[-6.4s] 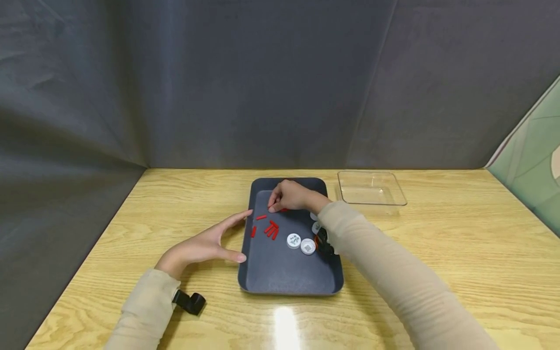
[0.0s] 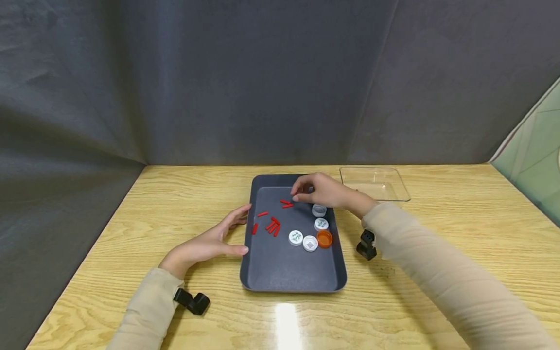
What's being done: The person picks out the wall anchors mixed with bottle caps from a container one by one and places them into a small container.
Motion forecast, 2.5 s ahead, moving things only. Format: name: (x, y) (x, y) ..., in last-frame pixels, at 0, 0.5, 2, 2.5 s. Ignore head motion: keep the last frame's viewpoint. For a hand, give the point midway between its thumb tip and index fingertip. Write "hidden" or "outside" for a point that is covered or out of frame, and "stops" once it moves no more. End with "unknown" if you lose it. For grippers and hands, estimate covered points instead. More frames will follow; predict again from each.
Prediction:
right hand: (299, 198) (295, 206) stops

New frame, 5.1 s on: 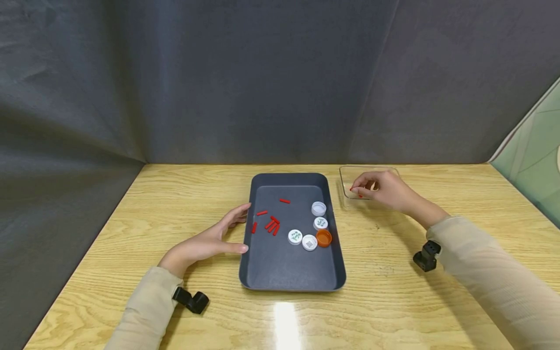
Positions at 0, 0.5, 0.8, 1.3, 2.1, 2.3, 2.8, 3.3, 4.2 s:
red wall anchor: (352, 189) (351, 191) (349, 200) (349, 200) hidden hidden hidden hidden hidden
right hand: (359, 191) (359, 191) (358, 189) (345, 184) (311, 187) (305, 190) (297, 197) (295, 201) (290, 205)

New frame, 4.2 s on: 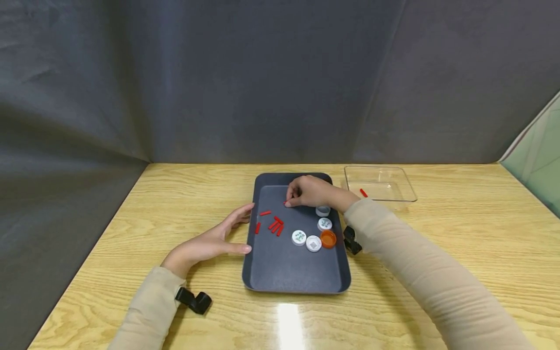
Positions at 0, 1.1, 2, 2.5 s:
red wall anchor: (287, 202) (290, 200) (299, 194) (312, 189)
right hand: (294, 205) (297, 202) (306, 197) (319, 192)

